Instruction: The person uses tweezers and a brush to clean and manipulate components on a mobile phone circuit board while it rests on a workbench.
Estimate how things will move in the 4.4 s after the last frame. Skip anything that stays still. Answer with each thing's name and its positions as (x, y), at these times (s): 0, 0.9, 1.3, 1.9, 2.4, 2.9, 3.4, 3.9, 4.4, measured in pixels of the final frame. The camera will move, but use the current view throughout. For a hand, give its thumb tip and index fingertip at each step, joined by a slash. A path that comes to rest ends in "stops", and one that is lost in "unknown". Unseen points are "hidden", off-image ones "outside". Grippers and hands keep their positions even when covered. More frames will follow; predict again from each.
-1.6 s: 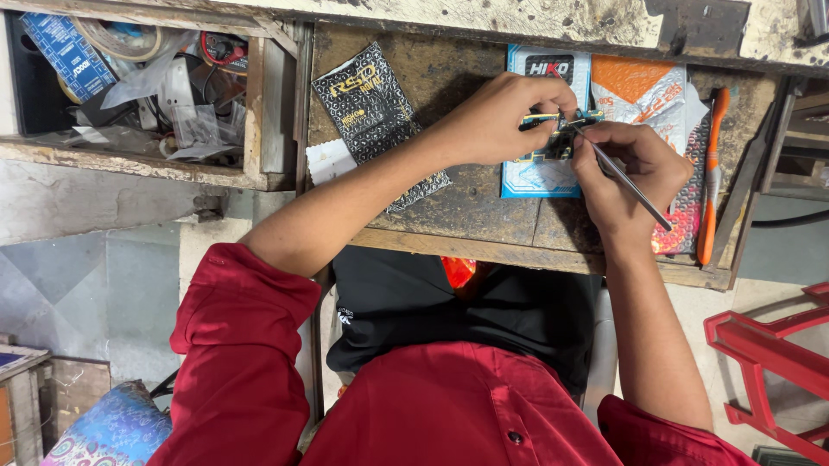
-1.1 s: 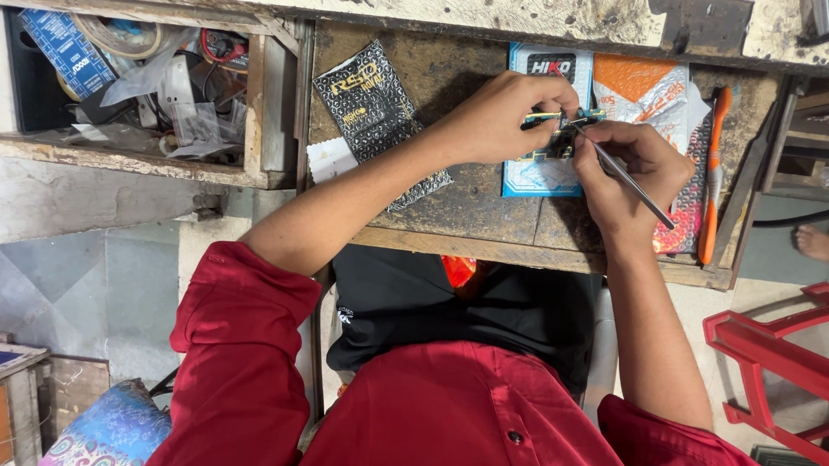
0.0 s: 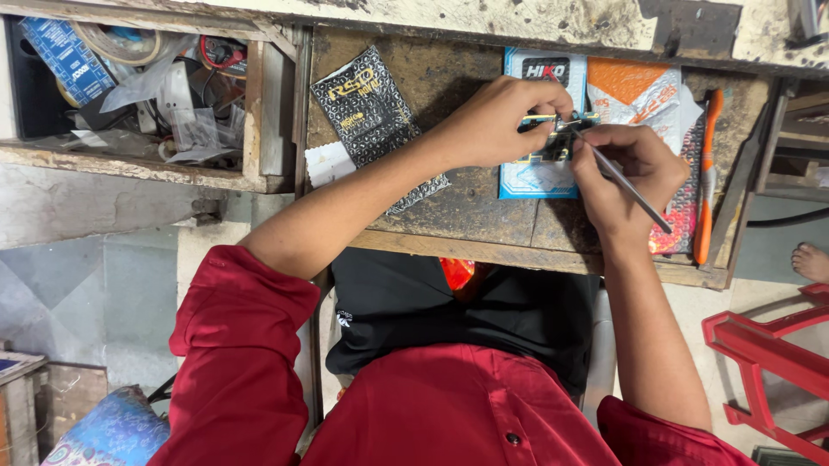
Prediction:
left hand: (550, 127)/(563, 116) (560, 123)/(572, 110) (563, 135)/(570, 117) (575, 123)/(578, 109) (566, 114)/(569, 113) (555, 112)/(570, 109) stops

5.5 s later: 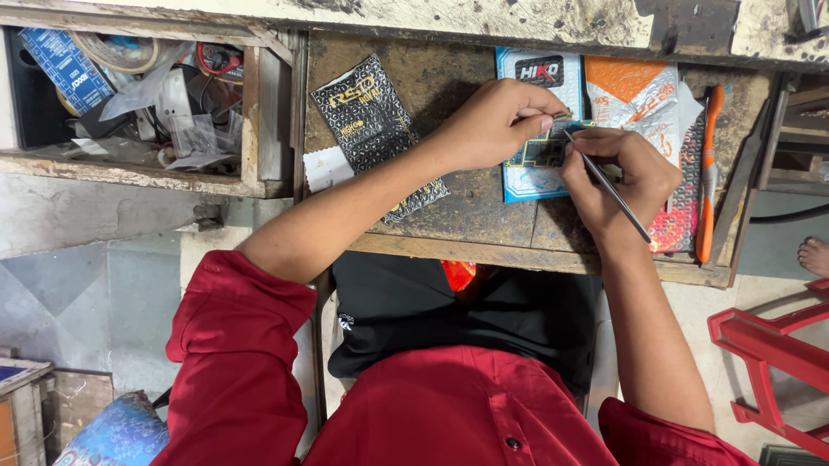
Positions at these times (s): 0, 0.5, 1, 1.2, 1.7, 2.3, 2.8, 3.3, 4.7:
green phone circuit board: (545, 145) (545, 146) (545, 148) (545, 148) (555, 128) (548, 153) stops

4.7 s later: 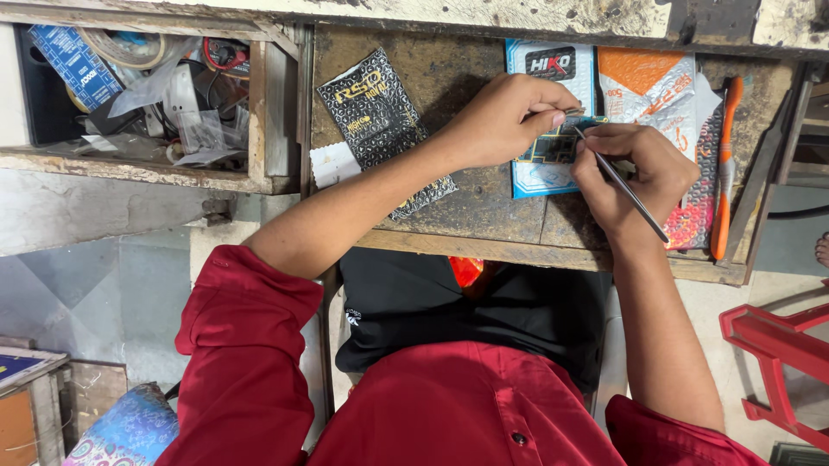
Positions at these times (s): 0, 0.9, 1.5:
metal tweezers: (622, 184) (620, 183) (654, 189)
left hand: (561, 117)/(575, 110) (564, 116)/(579, 108) (566, 107)/(583, 94)
right hand: (585, 147)/(596, 152) (586, 144)/(596, 149) (629, 130)/(646, 137)

